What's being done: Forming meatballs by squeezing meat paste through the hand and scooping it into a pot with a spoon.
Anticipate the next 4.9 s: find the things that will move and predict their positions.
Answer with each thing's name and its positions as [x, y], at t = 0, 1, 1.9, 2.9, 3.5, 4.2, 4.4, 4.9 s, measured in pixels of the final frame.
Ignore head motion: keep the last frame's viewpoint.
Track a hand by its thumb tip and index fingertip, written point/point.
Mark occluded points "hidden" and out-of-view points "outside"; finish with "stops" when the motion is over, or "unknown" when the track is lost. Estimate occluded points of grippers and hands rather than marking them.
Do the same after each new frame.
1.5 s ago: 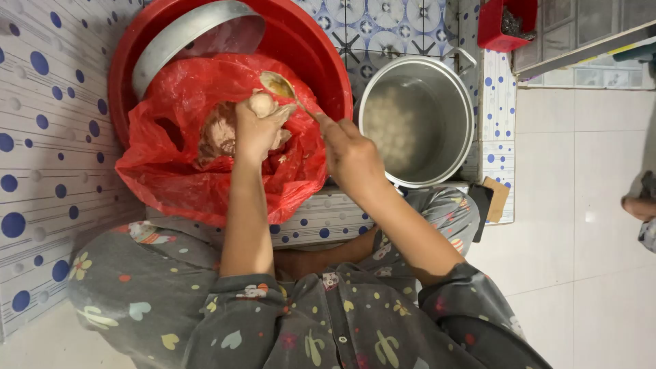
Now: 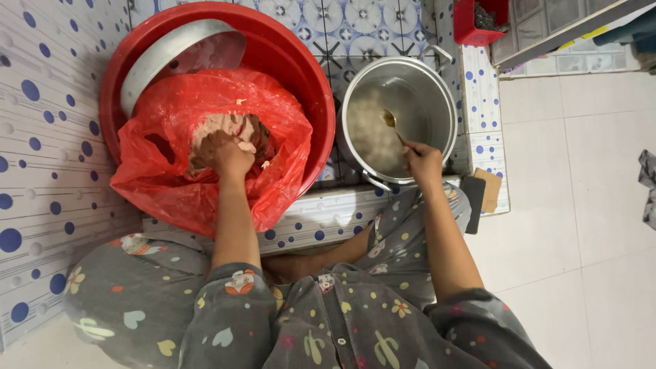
gold spoon: [390, 120] [411, 113] [412, 113] [414, 112] [341, 90] [259, 121] [270, 133] [374, 132]
handful of pink meat paste: [234, 144] [227, 132] [235, 123] [235, 120] [242, 118] [258, 141] [253, 139] [251, 132]
pale meatball: hidden hidden hidden hidden hidden [257, 124] [267, 131] [371, 134]
left hand: [252, 154]/[239, 148] [246, 118]/[229, 117] [251, 105]/[241, 112] [268, 109]/[252, 103] [277, 112]/[261, 104] [276, 130]/[269, 124] [270, 132]/[270, 128] [267, 133]/[262, 133]
right hand: [406, 151]/[404, 144] [416, 148]/[417, 142] [418, 147]/[419, 141] [419, 147]/[419, 141] [374, 139]/[371, 127] [301, 156]/[289, 147] [318, 162]/[308, 152] [393, 153]/[387, 147]

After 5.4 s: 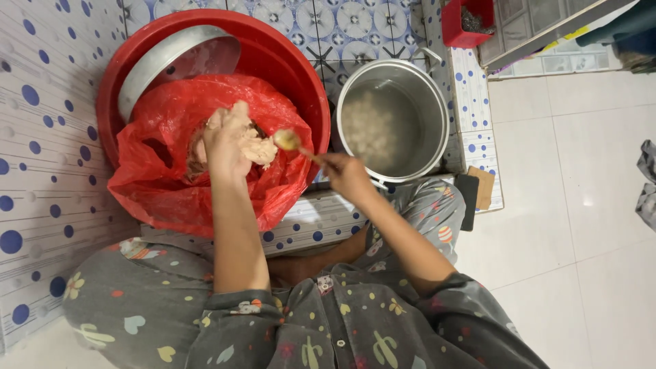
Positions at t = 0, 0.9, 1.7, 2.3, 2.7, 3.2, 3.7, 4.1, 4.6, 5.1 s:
gold spoon: [288, 140] [294, 152] [302, 143] [303, 141] [302, 125] [251, 113] [287, 124] [367, 130] [292, 147] [299, 148]
handful of pink meat paste: [246, 136] [237, 138] [247, 134] [246, 136] [245, 126] [252, 137] [253, 133] [251, 132] [249, 138] [264, 127]
pale meatball: hidden [219, 124] [234, 119] [235, 124] [240, 124] [245, 125] [284, 122] [364, 131] hidden hidden
left hand: [242, 102]/[230, 123] [253, 121]/[238, 127] [281, 120]/[259, 128] [267, 122]/[251, 132] [277, 118]/[262, 110] [278, 130]/[267, 131] [270, 137]/[264, 136] [271, 133]/[264, 136] [256, 107]/[237, 124] [296, 129]/[285, 118]
right hand: [321, 171]/[315, 161] [326, 181]/[318, 172] [335, 175]/[330, 166] [336, 174]/[331, 166] [337, 163]/[329, 153] [309, 155]/[295, 139] [332, 159]/[323, 147] [383, 153]/[381, 150] [331, 176]/[322, 166] [323, 159]/[315, 153]

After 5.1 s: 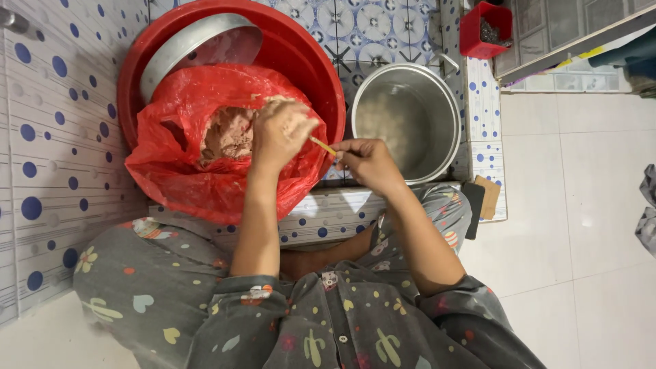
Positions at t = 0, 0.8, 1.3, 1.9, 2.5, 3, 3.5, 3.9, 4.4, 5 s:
gold spoon: [316, 141] [311, 152] [320, 144] [320, 142] [321, 141] [332, 111] [280, 97] [291, 127] [375, 135] [303, 151]
handful of pink meat paste: [284, 118] [273, 124] [275, 126] [274, 127] [275, 126] [274, 117] [277, 132] [269, 128] [267, 123] [281, 124]
pale meatball: hidden hidden [267, 114] [264, 113] [268, 114] [269, 115] [270, 117] [289, 127] [373, 137] hidden
left hand: [316, 123]/[306, 111] [255, 92]/[277, 116] [306, 114]/[288, 125] [298, 117]/[281, 123] [300, 117]/[289, 122] [305, 109]/[295, 110] [301, 123]/[292, 124] [287, 131]/[286, 127] [286, 127]/[281, 129] [264, 90]/[278, 101]
right hand: [339, 155]/[332, 148] [346, 184]/[340, 175] [354, 179]/[349, 170] [355, 178]/[349, 169] [355, 178]/[349, 168] [363, 155]/[358, 145] [337, 144]/[325, 131] [336, 158]/[328, 149] [394, 161]/[389, 153] [342, 174]/[335, 166]

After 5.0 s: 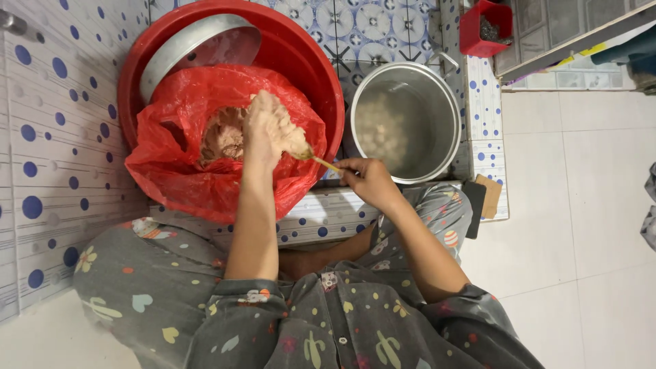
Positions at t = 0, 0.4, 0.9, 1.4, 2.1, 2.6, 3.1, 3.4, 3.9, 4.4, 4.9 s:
gold spoon: [301, 152] [316, 138] [373, 148] [383, 128] [364, 109] [340, 98] [296, 101] [293, 121] [345, 115] [377, 117] [330, 151]
handful of pink meat paste: [279, 125] [275, 117] [263, 120] [253, 119] [276, 120] [281, 124] [286, 137] [280, 138] [273, 125] [273, 127] [302, 114]
pale meatball: hidden hidden hidden hidden [273, 115] [277, 117] [280, 119] [287, 125] [343, 116] hidden hidden
left hand: [262, 90]/[276, 102] [291, 106]/[291, 101] [282, 103]/[263, 109] [282, 106]/[268, 109] [301, 116]/[289, 114] [306, 111]/[298, 117] [312, 123]/[300, 126] [297, 136]/[292, 129] [289, 129]/[284, 130] [287, 118]/[278, 127] [334, 127]/[323, 120]
right hand: [341, 174]/[334, 166] [369, 166]/[356, 155] [393, 159]/[389, 155] [403, 155]/[398, 149] [391, 148]/[388, 140] [378, 145]/[373, 134] [348, 151]/[336, 137] [332, 158]/[322, 148] [382, 155]/[377, 143] [391, 149]/[390, 143] [353, 163]/[344, 157]

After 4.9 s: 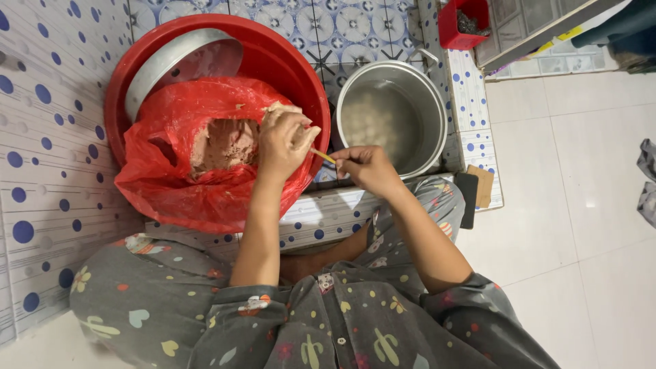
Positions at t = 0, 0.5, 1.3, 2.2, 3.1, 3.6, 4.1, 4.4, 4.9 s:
gold spoon: [316, 153] [299, 175] [312, 160] [321, 141] [287, 129] [363, 128] [319, 141] [320, 153] [311, 138]
handful of pink meat paste: [285, 118] [261, 129] [278, 133] [277, 127] [273, 144] [273, 136] [279, 137] [288, 125] [249, 129]
pale meatball: hidden hidden [271, 124] hidden [284, 133] [362, 129] hidden hidden hidden
left hand: [318, 128]/[306, 122] [279, 117]/[265, 117] [294, 122]/[284, 131] [291, 112]/[286, 123] [288, 143]/[287, 136] [286, 139]/[281, 141] [298, 133]/[281, 135] [316, 134]/[309, 131] [269, 119]/[261, 127]
right hand: [339, 162]/[331, 157] [339, 194]/[331, 190] [350, 188]/[343, 182] [356, 178]/[350, 169] [326, 165]/[317, 155] [384, 153]/[380, 147] [355, 169]/[348, 160] [343, 167]/[335, 161] [352, 167]/[345, 159]

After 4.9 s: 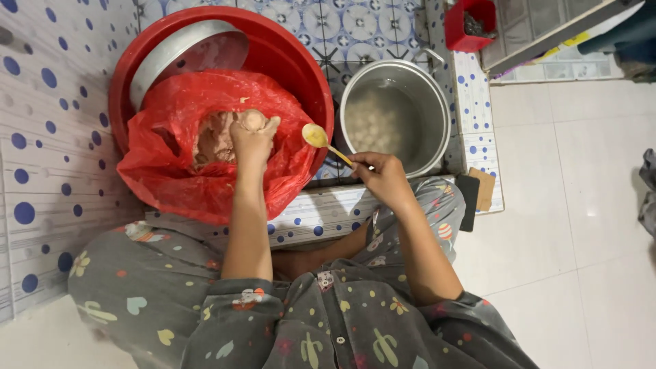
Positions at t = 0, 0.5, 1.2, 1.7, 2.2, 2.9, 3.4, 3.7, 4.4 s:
gold spoon: [316, 136] [320, 130] [320, 129] [322, 124] [288, 108] [357, 117] [344, 120] [315, 158] [275, 152]
handful of pink meat paste: [254, 125] [269, 120] [272, 120] [271, 118] [279, 133] [272, 131] [272, 127] [285, 131] [272, 136]
pale meatball: [252, 120] [259, 120] [270, 119] [274, 122] [278, 125] [355, 118] hidden hidden hidden
left hand: [275, 116]/[266, 124] [299, 115]/[287, 114] [300, 117]/[289, 119] [302, 116]/[290, 114] [310, 123]/[300, 127] [287, 135]/[281, 135] [296, 121]/[280, 124] [312, 127]/[310, 109] [236, 114]/[261, 126]
right hand: [355, 167]/[348, 158] [358, 164]/[352, 156] [357, 163]/[352, 156] [358, 163]/[353, 154] [339, 151]/[328, 139] [387, 151]/[381, 143] [372, 154]/[369, 146] [339, 167]/[333, 162] [328, 174]/[315, 169]

